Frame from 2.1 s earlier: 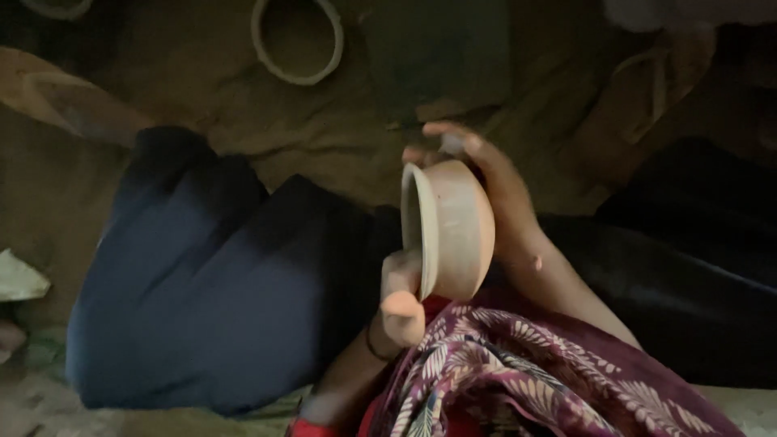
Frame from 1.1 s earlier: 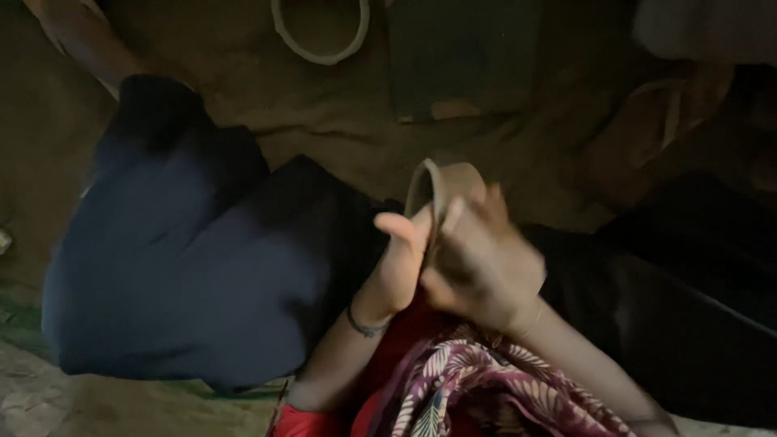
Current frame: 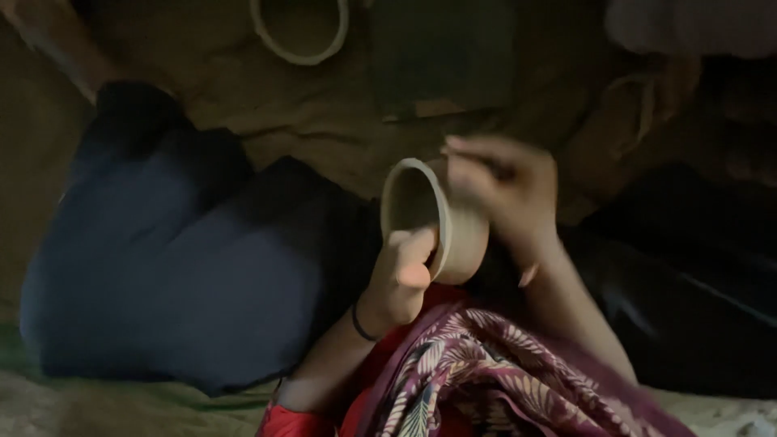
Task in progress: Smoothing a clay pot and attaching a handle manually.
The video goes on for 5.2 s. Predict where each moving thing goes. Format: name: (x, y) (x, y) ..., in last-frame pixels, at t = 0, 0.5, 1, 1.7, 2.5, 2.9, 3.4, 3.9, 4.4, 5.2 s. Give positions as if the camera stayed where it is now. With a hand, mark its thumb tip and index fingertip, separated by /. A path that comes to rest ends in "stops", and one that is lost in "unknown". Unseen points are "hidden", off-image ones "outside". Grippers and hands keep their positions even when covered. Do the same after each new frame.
small clay pot: (435, 222) (456, 218) (439, 210) (454, 201) (433, 210) (431, 231) (442, 210) (450, 213) (437, 217) (463, 249)
metal ring scraper: (453, 212) (478, 146) (502, 229) (429, 275) (447, 262) (463, 243) (443, 275) (436, 285) hidden hidden
left hand: (409, 274)/(443, 250) (468, 264)/(475, 247) (413, 293)/(433, 256) (402, 242)/(454, 245) (397, 250)/(454, 237) (405, 267)/(444, 259) (418, 264)/(450, 247) (391, 259)/(457, 240) (396, 270)/(437, 258) (411, 318)/(435, 289)
right hand: (453, 170)/(463, 133) (474, 147)/(457, 127) (484, 194)/(488, 141) (428, 263)/(445, 218) (446, 236)/(455, 203) (453, 233)/(459, 185) (433, 263)/(455, 218) (418, 281)/(433, 236) (430, 261)/(457, 212) (529, 176)/(492, 157)

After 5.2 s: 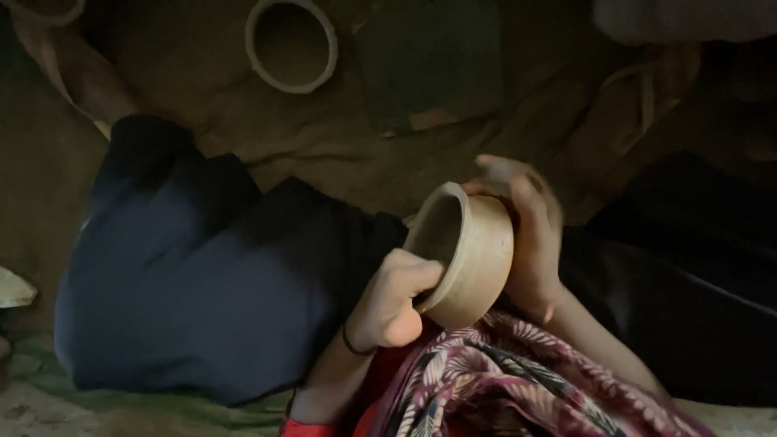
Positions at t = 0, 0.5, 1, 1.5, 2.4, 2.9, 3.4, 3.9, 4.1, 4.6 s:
small clay pot: (459, 255) (447, 230) (412, 218) (437, 238) (430, 226) (437, 219) (434, 227) (452, 241) (454, 246) (430, 239)
metal ring scraper: hidden (537, 169) (460, 244) (461, 184) (483, 261) (538, 200) (481, 271) (515, 193) (494, 180) (496, 250)
left hand: (404, 325)/(435, 296) (425, 256)/(459, 249) (412, 263)/(454, 227) (436, 292)/(442, 272) (475, 292)/(471, 245) (460, 278)/(449, 229) (414, 241)/(444, 220) (457, 304)/(464, 280) (461, 307)/(456, 297) (479, 303)/(468, 275)
right hand: (520, 180)/(486, 163) (572, 144)/(555, 113) (430, 254)/(442, 212) (439, 202)/(439, 173) (452, 282)/(458, 237) (535, 220)/(522, 177) (461, 284)/(471, 236) (494, 204)/(493, 170) (482, 186)/(475, 163) (473, 274)/(468, 235)

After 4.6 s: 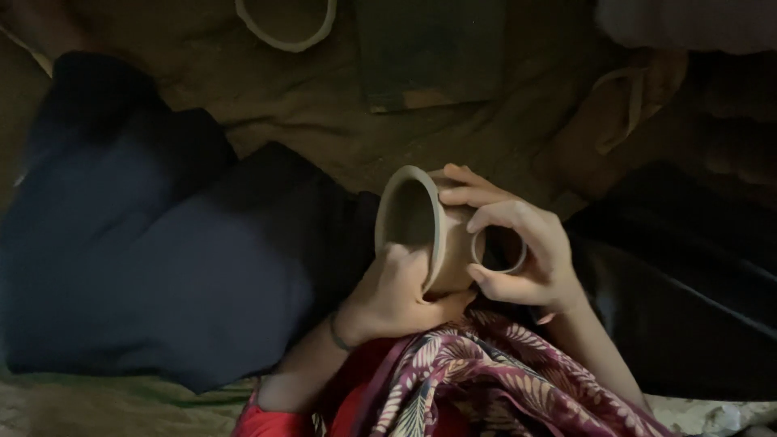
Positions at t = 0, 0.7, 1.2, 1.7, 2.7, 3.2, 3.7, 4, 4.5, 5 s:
small clay pot: (427, 231) (434, 238) (428, 233) (428, 226) (420, 217) (426, 224) (424, 216) (426, 238) (462, 257) (436, 224)
metal ring scraper: (499, 246) (515, 232) (497, 230) (483, 214) (473, 224) (483, 221) (462, 282) (487, 222) (497, 233) (506, 244)
left hand: (473, 299)/(462, 270) (478, 312)/(464, 285) (479, 304)/(467, 273) (468, 297)/(469, 252) (459, 284)/(461, 244) (464, 277)/(450, 240) (455, 303)/(450, 267) (446, 323)/(449, 295) (463, 334)/(464, 311) (472, 294)/(462, 245)
right hand: (473, 270)/(471, 229) (487, 257)/(483, 218) (467, 253)/(468, 214) (457, 232)/(461, 198) (441, 236)/(451, 208) (446, 226)/(452, 192) (432, 284)/(448, 257) (456, 234)/(463, 203) (467, 174)/(449, 177) (474, 266)/(481, 217)

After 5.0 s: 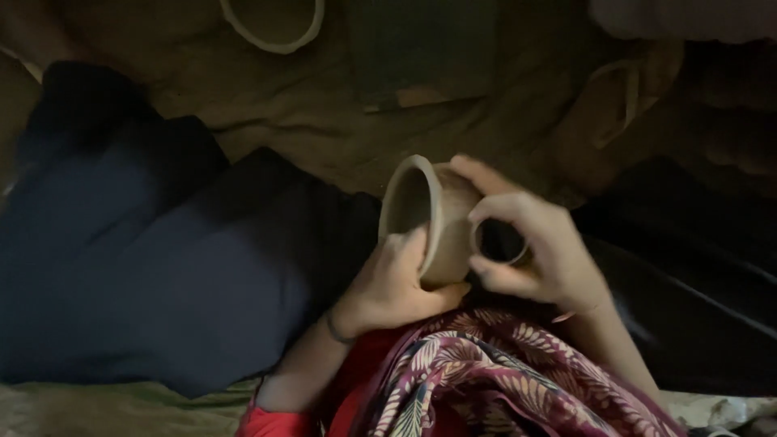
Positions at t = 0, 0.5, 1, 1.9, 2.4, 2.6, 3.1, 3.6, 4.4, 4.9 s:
small clay pot: (430, 221) (422, 219) (422, 214) (414, 196) (428, 200) (439, 224) (430, 198) (476, 170) (449, 72) (435, 53)
metal ring scraper: (500, 240) (490, 236) (483, 226) (462, 231) (501, 190) (514, 176) (433, 261) hidden hidden (503, 22)
left hand: (467, 292)/(456, 242) (471, 290)/(459, 243) (468, 278)/(455, 234) (428, 255)/(452, 184) (375, 182)/(440, 179) (444, 251)/(448, 260) (417, 215)/(448, 211) (509, 255)/(495, 229) (457, 118)/(448, 126) (454, 87)/(450, 89)
right hand: (468, 263)/(475, 213) (456, 264)/(461, 214) (451, 256)/(453, 208) (425, 247)/(446, 200) (401, 295)/(415, 286) (475, 193)/(493, 161) (429, 246)/(431, 225) (508, 105)/(540, 50) (402, 56)/(376, 44) (478, 28)/(485, 16)

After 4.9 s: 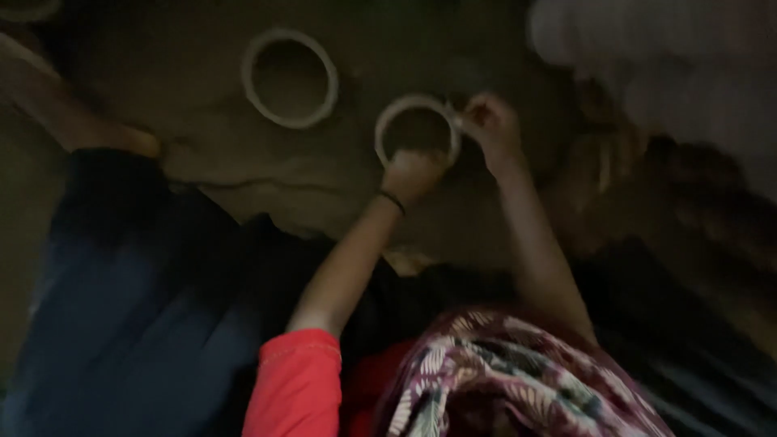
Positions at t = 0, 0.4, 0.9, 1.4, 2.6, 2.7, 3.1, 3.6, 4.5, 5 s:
small clay pot: (418, 135) (421, 132) (418, 181) (415, 153) (412, 146) (414, 145) (408, 164) (408, 160) (371, 155) (379, 132)
metal ring scraper: (475, 118) hidden hidden hidden hidden hidden hidden (435, 126) (375, 116) hidden
left hand: (432, 163)/(428, 164) (460, 147)/(450, 130) (432, 192)/(444, 162) (446, 177)/(442, 158) (448, 174)/(431, 137) (441, 167)/(436, 134) (438, 188)/(441, 163) (422, 193)/(436, 164) (338, 125)/(336, 116) (352, 145)/(350, 134)
right hand: (455, 120)/(460, 111) (476, 115)/(465, 92) (385, 194)/(376, 183) (468, 141)/(452, 123) (458, 128)/(450, 119) (459, 129)/(450, 114) (376, 160)/(371, 153) (420, 143)/(416, 115) (361, 132)/(357, 97) (412, 155)/(429, 137)

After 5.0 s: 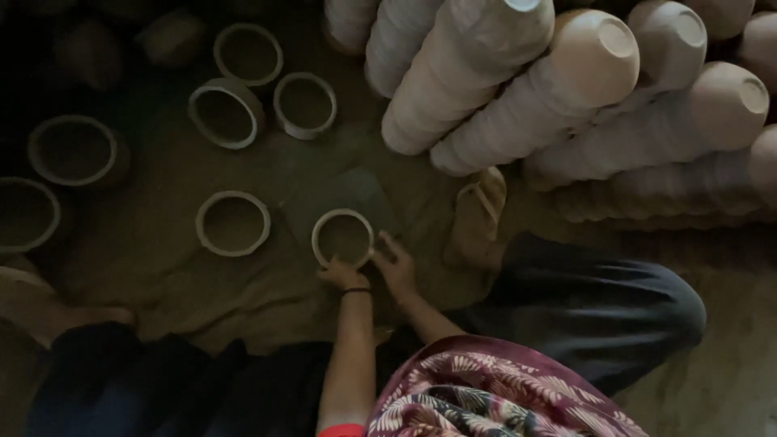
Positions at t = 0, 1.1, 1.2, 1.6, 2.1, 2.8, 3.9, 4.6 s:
small clay pot: (342, 240) (339, 222) (345, 224) (628, 211) (698, 264) (685, 224) hidden hidden
metal ring scraper: hidden (387, 260) (396, 277) (655, 300) hidden hidden hidden hidden
small clay pot: (233, 223) (233, 223) (233, 223) (233, 223) (233, 223) (233, 223) (233, 223) (327, 242)
left hand: (327, 259)/(324, 251) (344, 243)/(322, 245) (341, 241)/(320, 242) (527, 267)/(518, 226) (366, 238)/(357, 236) (364, 250)/(355, 247) (288, 250)/(261, 243) (283, 226)/(303, 240)
right hand: (371, 247)/(381, 227) (371, 269)/(381, 247) (392, 294)/(396, 263) (614, 318)/(645, 264) (765, 333)/(748, 308) (745, 327)/(730, 303) (638, 218)/(613, 200) (516, 219)/(488, 204)

